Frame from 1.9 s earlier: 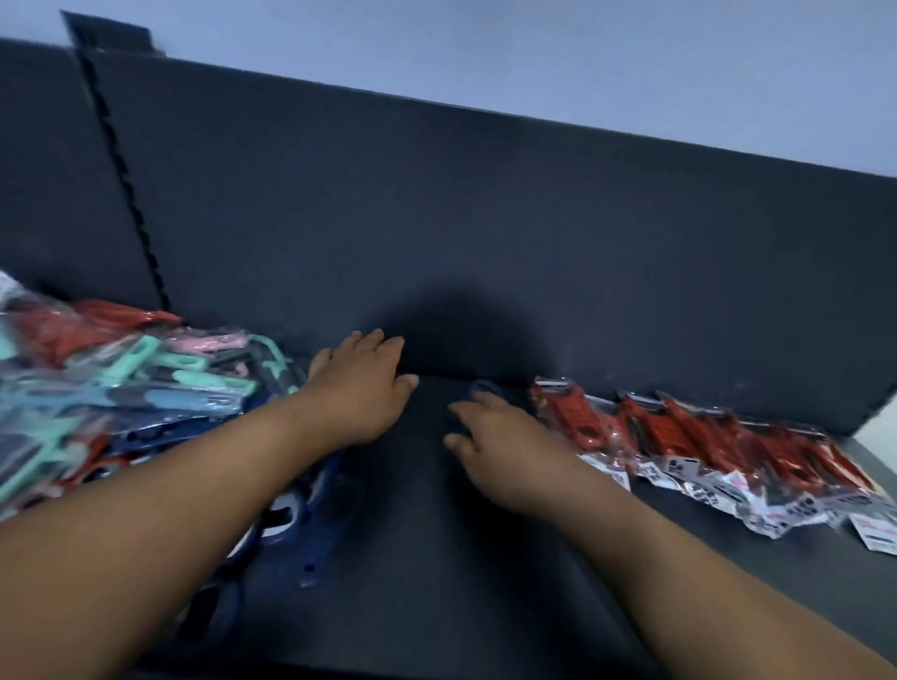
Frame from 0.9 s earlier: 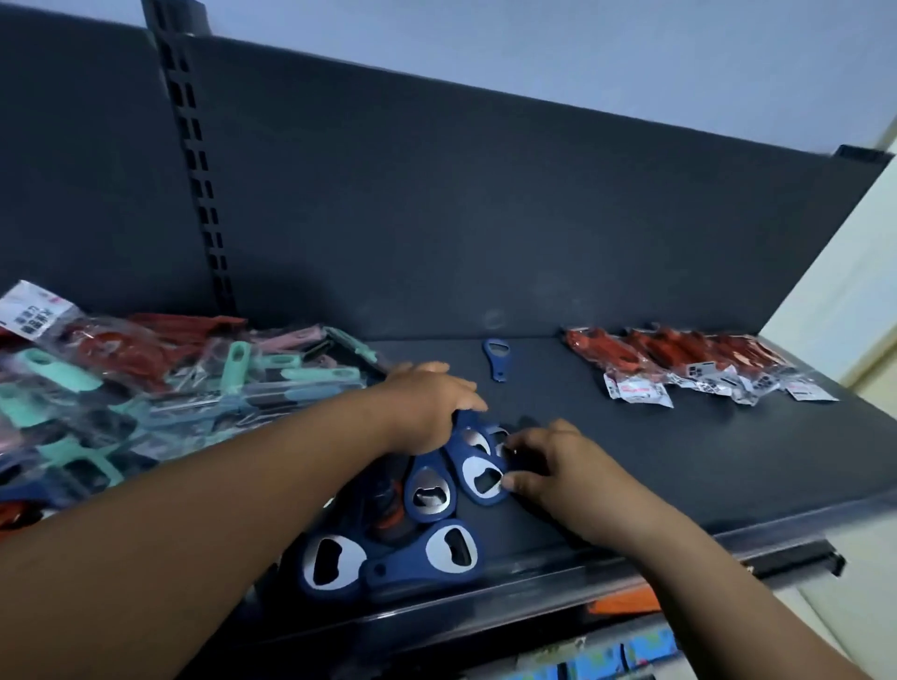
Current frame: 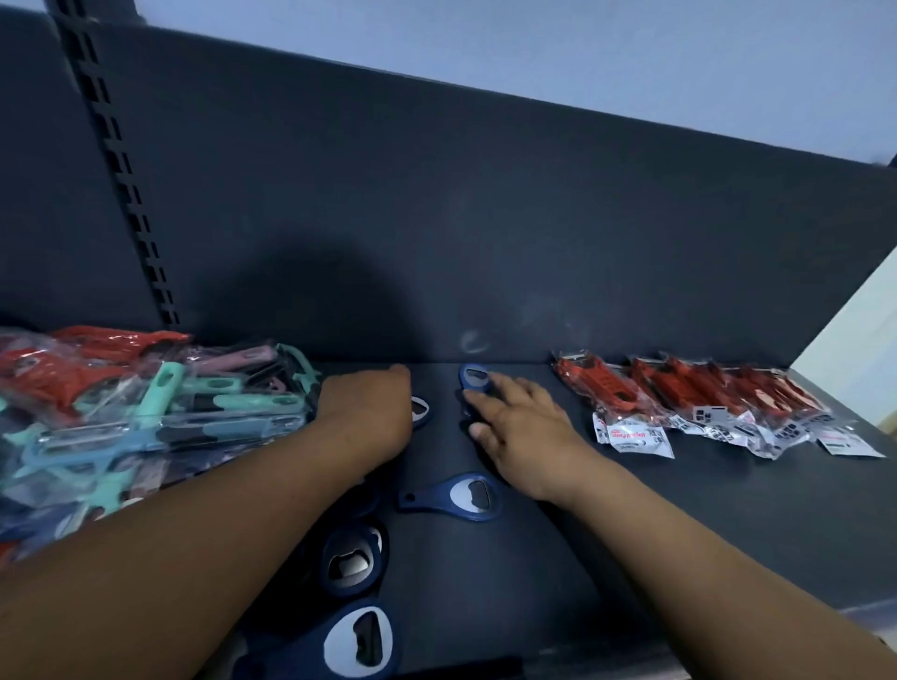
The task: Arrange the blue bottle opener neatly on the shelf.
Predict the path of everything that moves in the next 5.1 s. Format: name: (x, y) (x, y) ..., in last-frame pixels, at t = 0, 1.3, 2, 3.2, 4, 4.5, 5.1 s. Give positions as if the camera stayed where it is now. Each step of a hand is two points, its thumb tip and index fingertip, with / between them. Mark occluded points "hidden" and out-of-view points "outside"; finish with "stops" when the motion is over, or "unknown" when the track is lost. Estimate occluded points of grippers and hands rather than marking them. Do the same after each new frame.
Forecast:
blue bottle opener: (418, 408) (438, 376) (443, 386) stops
blue bottle opener: (455, 498) (455, 498) (420, 472) hidden (408, 383) stops
blue bottle opener: hidden hidden hidden hidden (339, 567) (348, 544) (430, 504)
blue bottle opener: hidden hidden hidden hidden (318, 504) (302, 520) (336, 501)
mint green peeler in clear wrapper: (300, 370) (300, 370) (300, 370) (300, 370) (321, 418) (329, 397) (329, 397)
left hand: (398, 401)/(399, 389) (440, 414)/(458, 379) (409, 456)/(412, 421) (411, 391)/(405, 363) (316, 462)/(330, 428) (293, 560)/(289, 519) (327, 518)/(314, 496)
right hand: (471, 422)/(467, 383) (480, 420)/(471, 380) (422, 477)/(419, 453) (454, 428)/(451, 379) (344, 501)/(333, 454) (317, 565)/(344, 505) (463, 480)/(437, 443)

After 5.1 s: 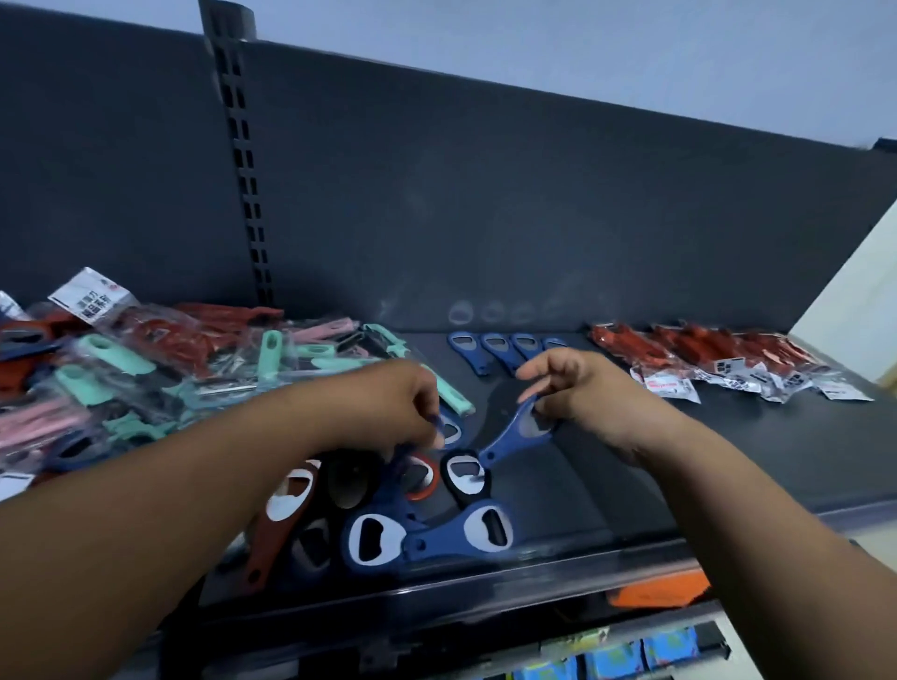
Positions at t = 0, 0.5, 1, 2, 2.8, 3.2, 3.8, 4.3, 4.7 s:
blue bottle opener: (516, 435) (551, 428) (550, 438) (556, 356) stops
blue bottle opener: (446, 430) (511, 393) (543, 397) (543, 354) (528, 349) (528, 349) (528, 349) (528, 349) hidden
blue bottle opener: hidden hidden hidden hidden (447, 429) (454, 413) (468, 410) (479, 349) (487, 327)
blue bottle opener: (465, 533) (465, 533) (465, 533) (465, 533) (465, 533) (465, 533) (474, 519) (502, 472) (548, 357)
left hand: (441, 443)/(431, 425) (493, 375)/(490, 370) (529, 416)/(514, 394) (541, 351)/(535, 346) (452, 433)/(446, 411) (416, 413)/(444, 398) (456, 410)/(456, 388) (473, 365)/(470, 359) (481, 322)/(479, 317)
right hand: (542, 415)/(520, 384) (558, 403)/(556, 377) (562, 432)/(574, 400) (561, 327)/(554, 329) (467, 448)/(464, 431) (470, 455)/(472, 425) (494, 505)/(492, 473) (522, 469)/(537, 454) (562, 329)/(557, 325)

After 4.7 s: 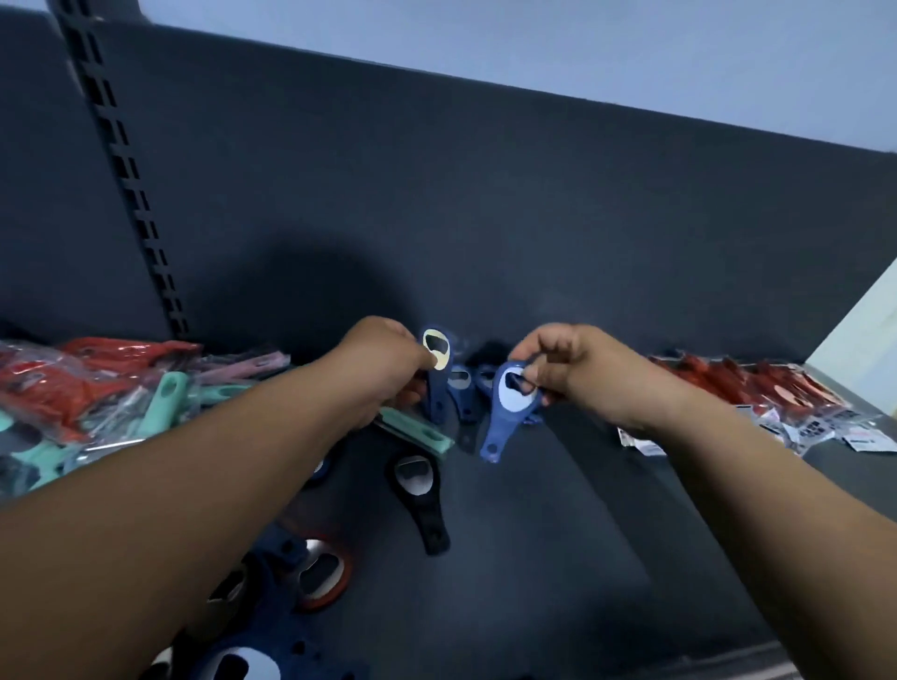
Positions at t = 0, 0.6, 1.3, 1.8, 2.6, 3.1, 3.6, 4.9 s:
blue bottle opener: (436, 367) (430, 390) (457, 383) (457, 383) (457, 383) (457, 383) (457, 383) hidden
blue bottle opener: (507, 407) (463, 389) (490, 385) (490, 385) (490, 385) (490, 385) (490, 385) hidden
blue bottle opener: (249, 665) (249, 665) (249, 665) (249, 665) (249, 665) outside (363, 541) (531, 382)
blue bottle opener: hidden hidden hidden hidden hidden (243, 592) (290, 514) (491, 380)
mint green peeler in clear wrapper: (409, 426) (409, 426) (359, 403) (327, 392) (206, 396) (144, 404) hidden hidden
light blue peeler in clear wrapper: (171, 451) (171, 451) (325, 429) (259, 420) (163, 462) (102, 406) stops
left hand: (430, 361)/(424, 357) (415, 373)/(412, 374) (343, 439)/(334, 397) (275, 448)/(294, 396) (129, 439)/(168, 435) (233, 632)/(259, 548) (249, 537)/(277, 471) (465, 357)/(474, 346)
right hand: (525, 373)/(517, 369) (465, 349)/(464, 352) (395, 438)/(408, 424) (379, 424)/(379, 408) (268, 438)/(269, 420) outside/(278, 630) (368, 574)/(384, 559) (537, 379)/(540, 369)

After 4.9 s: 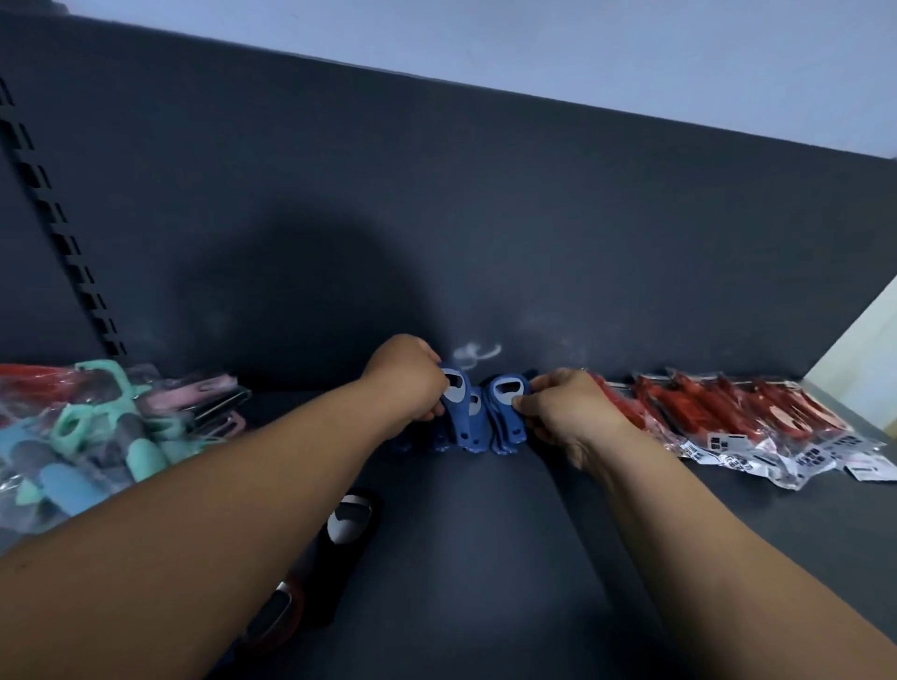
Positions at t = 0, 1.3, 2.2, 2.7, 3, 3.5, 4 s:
blue bottle opener: (507, 407) (481, 427) hidden hidden hidden hidden hidden
blue bottle opener: (462, 407) (441, 426) hidden hidden hidden hidden hidden
blue bottle opener: (293, 447) (293, 447) (330, 427) (464, 404) (448, 408) (432, 419) (424, 404)
blue bottle opener: (248, 500) (248, 500) (250, 492) (338, 390) (385, 396) (396, 419) (389, 406)
left hand: (435, 380)/(445, 367) (258, 464)/(270, 420) (250, 517)/(255, 462) (348, 366)/(336, 356) (379, 356)/(368, 356) (392, 378)/(367, 383) (412, 417)/(393, 390)
right hand: (514, 404)/(517, 393) (312, 453)/(318, 428) (345, 414)/(351, 414) (488, 373)/(482, 367) (444, 360)/(434, 365) (445, 373)/(422, 363) (426, 428)/(415, 385)

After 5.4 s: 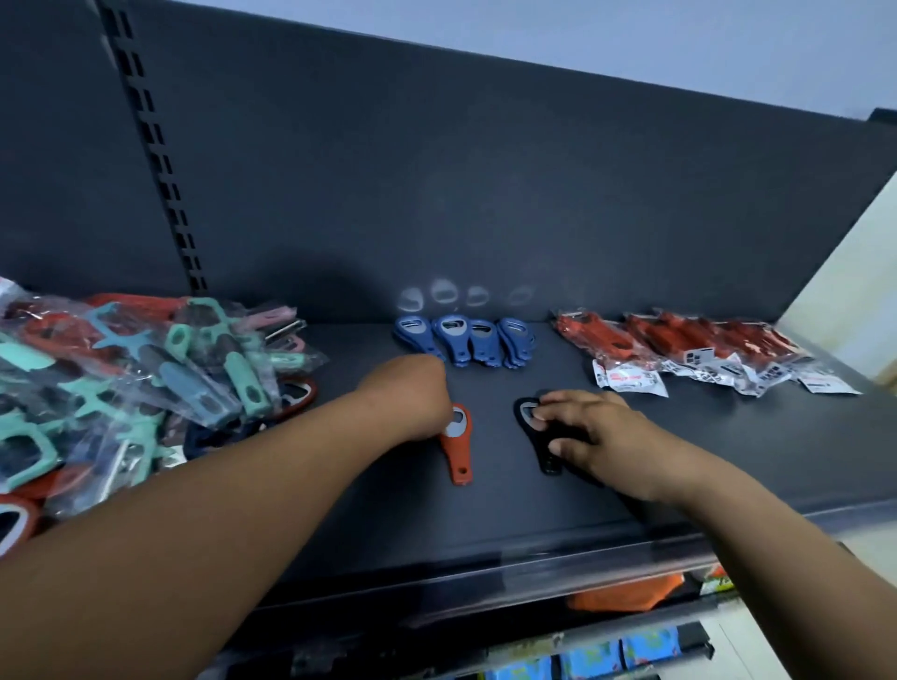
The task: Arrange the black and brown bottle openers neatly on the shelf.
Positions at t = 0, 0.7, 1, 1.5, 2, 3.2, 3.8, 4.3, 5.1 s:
black bottle opener: (538, 430) (554, 406) (540, 420) (520, 397) (522, 390) (512, 393) (523, 401) stops
reddish-brown bottle opener: (455, 439) (459, 448) (465, 443) (454, 434) (452, 425) (509, 467) (411, 420) (376, 411) (352, 402)
left hand: (441, 409)/(431, 411) (450, 411)/(448, 385) (481, 443)/(460, 431) (466, 446)/(454, 419) (464, 436)/(452, 406) (543, 482)/(532, 437) (446, 441)/(433, 403) (398, 427)/(391, 396) (264, 405)/(256, 341)
right hand: (546, 445)/(523, 414) (460, 450)/(438, 403) (540, 441)/(522, 400) (520, 415)/(507, 385) (492, 429)/(472, 392) (516, 415)/(501, 384) (534, 422)/(515, 395) (535, 415)/(515, 392) (326, 420)/(325, 397)

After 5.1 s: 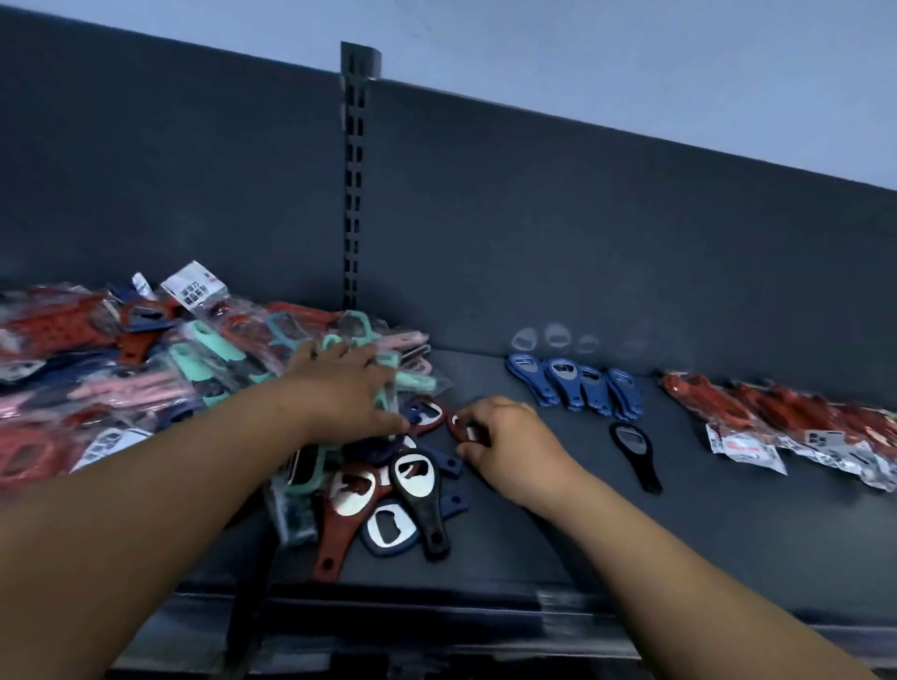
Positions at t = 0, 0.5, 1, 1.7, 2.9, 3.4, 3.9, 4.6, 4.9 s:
blue bottle opener: hidden (376, 437) (372, 434) (391, 416) (552, 444) (546, 455) (545, 361) (505, 367) (505, 367)
black bottle opener: (419, 494) (419, 494) (419, 494) (440, 470) (585, 447) (584, 437) stops
reddish-brown bottle opener: (464, 428) (452, 407) (468, 419) (444, 450) stops
left hand: (412, 421)/(400, 361) (337, 415)/(347, 356) (369, 428)/(376, 380) (385, 423)/(365, 403) (525, 430)/(529, 406) (526, 430)/(515, 404) (464, 407)/(456, 386) (385, 413)/(385, 396) (396, 471)/(405, 441)
right hand: (458, 443)/(455, 420) (439, 423)/(440, 415) (445, 422)/(459, 419) (414, 525)/(437, 518) (604, 483)/(589, 437) (526, 482)/(538, 460) (548, 380)/(551, 379) (490, 387)/(497, 373) (430, 526)/(414, 486)

